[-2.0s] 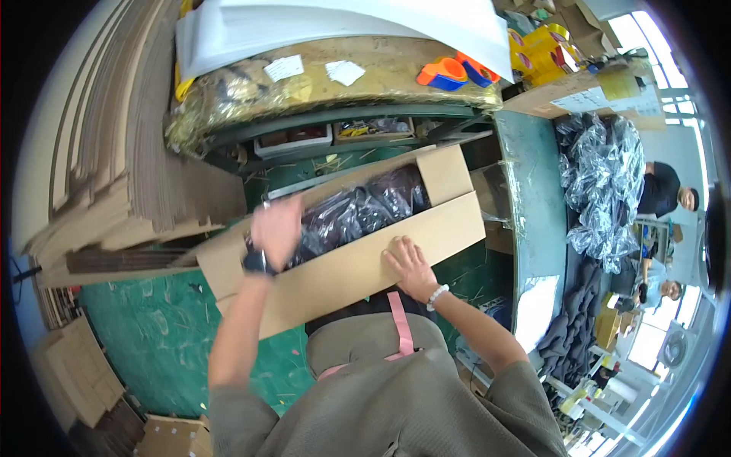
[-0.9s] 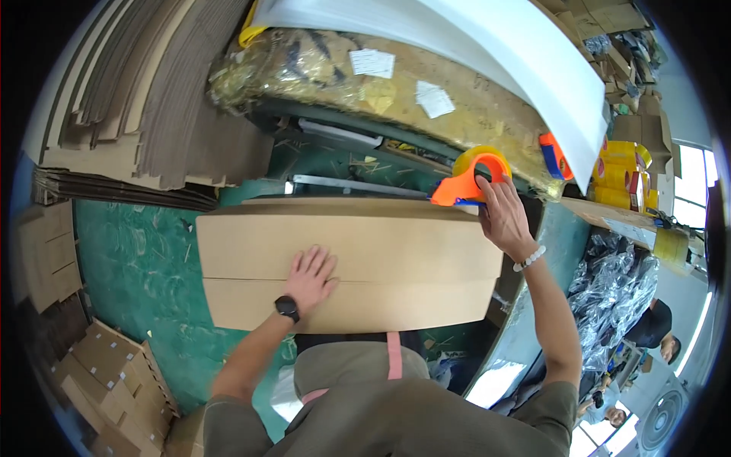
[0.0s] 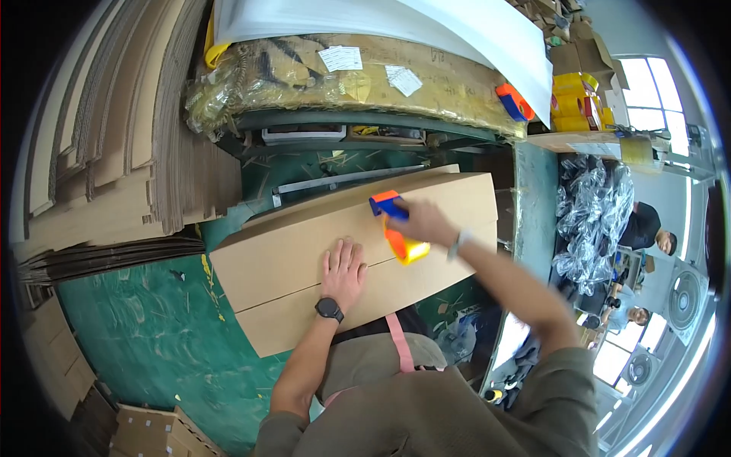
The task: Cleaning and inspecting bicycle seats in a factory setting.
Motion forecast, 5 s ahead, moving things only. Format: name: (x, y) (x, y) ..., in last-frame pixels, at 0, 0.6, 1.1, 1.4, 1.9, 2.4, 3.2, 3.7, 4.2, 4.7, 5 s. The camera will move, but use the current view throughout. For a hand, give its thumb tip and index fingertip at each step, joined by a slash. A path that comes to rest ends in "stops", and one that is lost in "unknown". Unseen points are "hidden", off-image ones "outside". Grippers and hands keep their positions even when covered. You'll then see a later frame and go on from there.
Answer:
long filled cardboard box: (360, 260) (364, 255) (353, 239) (353, 239) (349, 238) (346, 254) (367, 246) (391, 248) (422, 233) (361, 252) (355, 247)
orange and blue tape dispenser: (397, 226) (400, 325) (397, 351) (334, 348) (253, 320) (276, 305) (492, 224) (477, 210) (514, 121) (496, 106) (496, 106)
left hand: (364, 267)/(358, 247) (364, 262)/(358, 242) (339, 316)/(366, 316) (291, 318)/(301, 316) (244, 272)/(251, 274) (230, 272)/(241, 267) (452, 220)/(438, 200) (439, 229)/(428, 210) (435, 228)/(424, 208) (454, 227)/(442, 210) (301, 302)/(278, 310)
right hand: (389, 225)/(392, 205) (391, 320)/(396, 305) (416, 352)/(399, 344) (367, 348)/(339, 337) (280, 318)/(256, 304) (300, 302)/(276, 291) (506, 230)/(490, 220) (469, 220)/(463, 211) (503, 140)/(515, 115) (492, 186)/(491, 181) (489, 193)/(478, 201)

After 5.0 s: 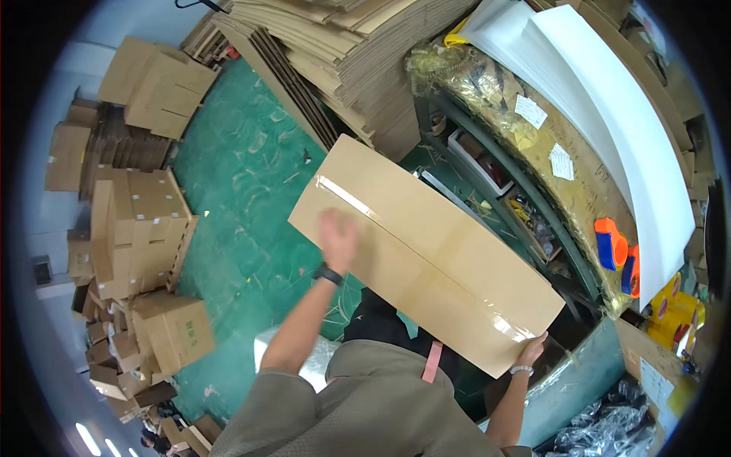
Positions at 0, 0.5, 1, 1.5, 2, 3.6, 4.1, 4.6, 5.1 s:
long filled cardboard box: (423, 257) (432, 248) (401, 270) (274, 287) (198, 286) (112, 200) (112, 210) (109, 219) hidden
left hand: (351, 221)/(334, 210) (310, 200)/(317, 213) (240, 263)/(251, 262) (205, 376)/(220, 378) (182, 372)/(198, 378) (106, 213)/(106, 219) (107, 219)/(110, 221) (169, 183)/(176, 180) (199, 156)/(205, 153)
right hand: (547, 329)/(534, 330) (562, 311)/(555, 319) (505, 258)/(519, 280) (225, 227)/(242, 214) (177, 203)/(188, 192) (111, 161)/(115, 162) (105, 183)/(109, 181) (162, 153)/(164, 149) (165, 217)/(165, 213)

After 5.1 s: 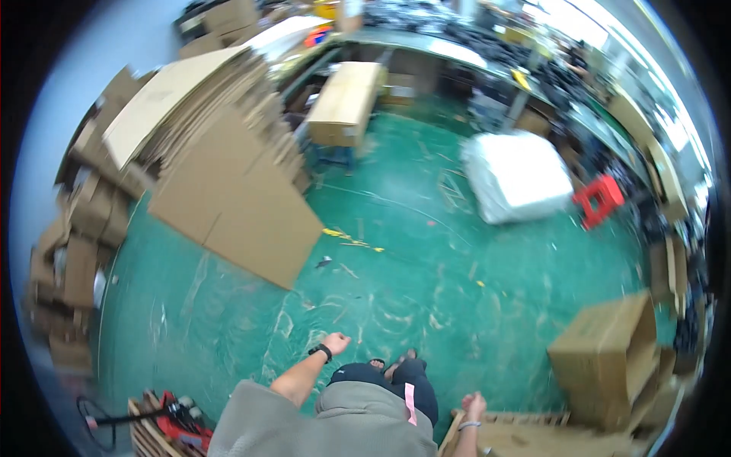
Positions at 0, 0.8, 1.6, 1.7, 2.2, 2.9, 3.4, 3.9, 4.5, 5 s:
long empty cardboard box: (234, 200) (231, 204) (286, 116) (294, 101) (340, 108) (349, 90) (344, 95) (337, 81) (330, 84) (356, 64)
left hand: (349, 338)/(343, 340) (210, 164)/(190, 159) (297, 76)/(289, 74) (305, 69)/(298, 67) (347, 57)/(342, 58) (320, 88)/(319, 96) (359, 31)/(353, 31) (351, 40)/(339, 36) (370, 22)/(363, 21) (316, 91)/(311, 98)
right hand: (474, 392)/(468, 396) (404, 164)/(405, 169) (342, 55)/(339, 50) (330, 49)/(320, 41) (355, 76)/(353, 76) (348, 42)/(340, 43) (356, 21)/(354, 24) (357, 25)/(353, 34) (328, 24)/(331, 23) (352, 19)/(348, 10)

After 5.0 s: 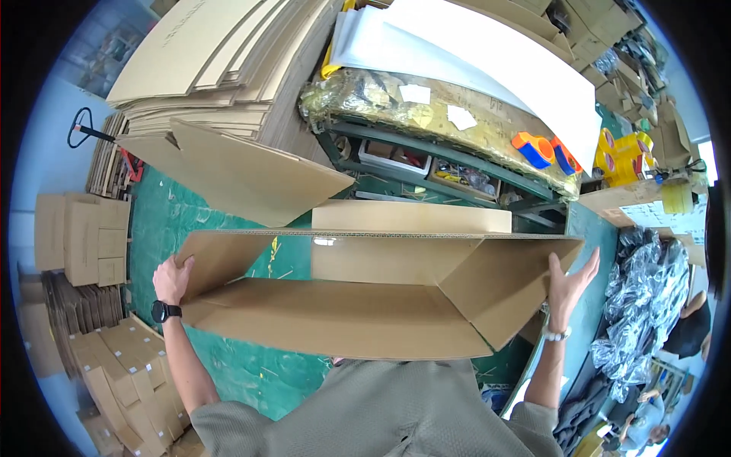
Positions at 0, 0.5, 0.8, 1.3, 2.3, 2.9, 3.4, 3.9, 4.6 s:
orange and blue tape dispenser: (532, 150) (532, 150) (532, 150) (532, 150) (532, 150) (529, 147) (429, 150) (438, 161) (416, 337)
long empty cardboard box: (371, 291) (385, 250) (388, 247) (386, 238) (390, 257) (397, 268) (380, 262) (369, 261) (377, 252)
left hand: (191, 261)/(176, 261) (205, 227)/(200, 231) (284, 259)/(270, 228) (328, 334)/(317, 314) (379, 257)/(375, 225) (373, 264)/(368, 236) (386, 258)/(382, 231) (391, 253)/(389, 224) (390, 242)/(388, 213)
right hand: (559, 256)/(591, 243) (566, 239)/(561, 223) (490, 256)/(503, 225) (505, 259)/(507, 234) (488, 198)/(493, 185) (536, 168)/(537, 154) (430, 146)/(429, 131) (426, 153)/(435, 162) (414, 336)/(428, 321)

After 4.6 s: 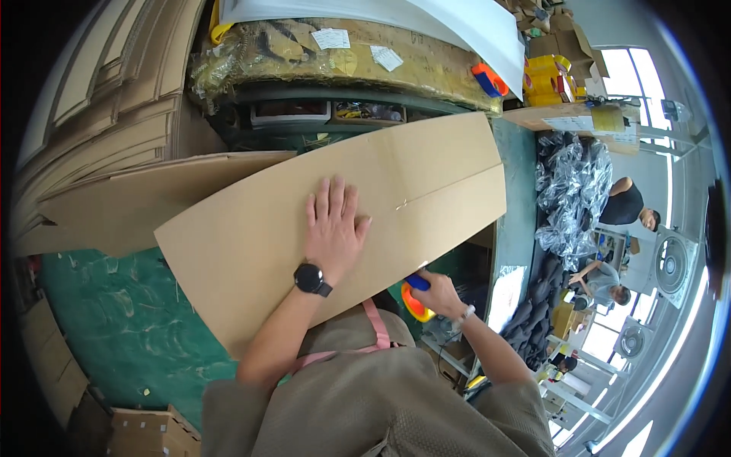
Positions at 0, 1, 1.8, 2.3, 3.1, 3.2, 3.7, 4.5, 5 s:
orange and blue tape dispenser: (418, 296) (309, 311) (242, 296) (276, 278) (489, 171) (513, 161) (480, 132) (459, 81) (459, 81)
long empty cardboard box: (337, 228) (307, 232) (307, 232) (308, 232) (382, 208) (385, 206) (395, 203) (376, 205) (357, 210)
left hand: (365, 220)/(353, 189) (251, 321)/(267, 314) (203, 276)/(197, 277) (202, 275)/(195, 280) (407, 184)/(385, 164) (406, 187)/(384, 166) (399, 193)/(379, 172) (395, 194)/(381, 170) (187, 300)/(186, 301)
right hand: (412, 294)/(414, 274) (351, 307)/(305, 320) (267, 307)/(232, 290) (310, 287)/(274, 270) (509, 178)/(489, 167) (524, 173)/(506, 160) (487, 145)/(480, 121) (460, 161)/(451, 159) (495, 159)/(489, 162)

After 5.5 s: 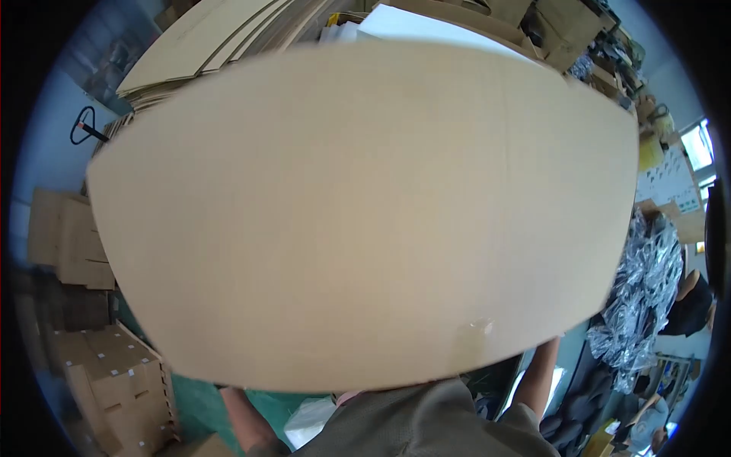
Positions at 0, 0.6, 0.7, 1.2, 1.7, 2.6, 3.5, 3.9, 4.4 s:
long empty cardboard box: (365, 217) (392, 220) (398, 220) (404, 230) (406, 223) stops
white sticker label: hidden hidden hidden (427, 107) (421, 111) (540, 233) (564, 259) (562, 260) (524, 227)
left hand: (203, 349)/(213, 335) (307, 290)/(299, 279) (352, 305)/(346, 294) (431, 117)/(424, 110) (422, 115)/(420, 110) (542, 247)/(540, 239) (558, 260)/(555, 257) (557, 261)/(553, 260) (521, 229)/(518, 230)
right hand: (573, 293)/(558, 280) (514, 275)/(511, 272) (513, 273)/(511, 271) (531, 291)/(523, 289) (545, 282)/(541, 283) (544, 254)/(539, 252) (557, 264)/(554, 263) (557, 265)/(555, 266) (530, 264)/(529, 265)

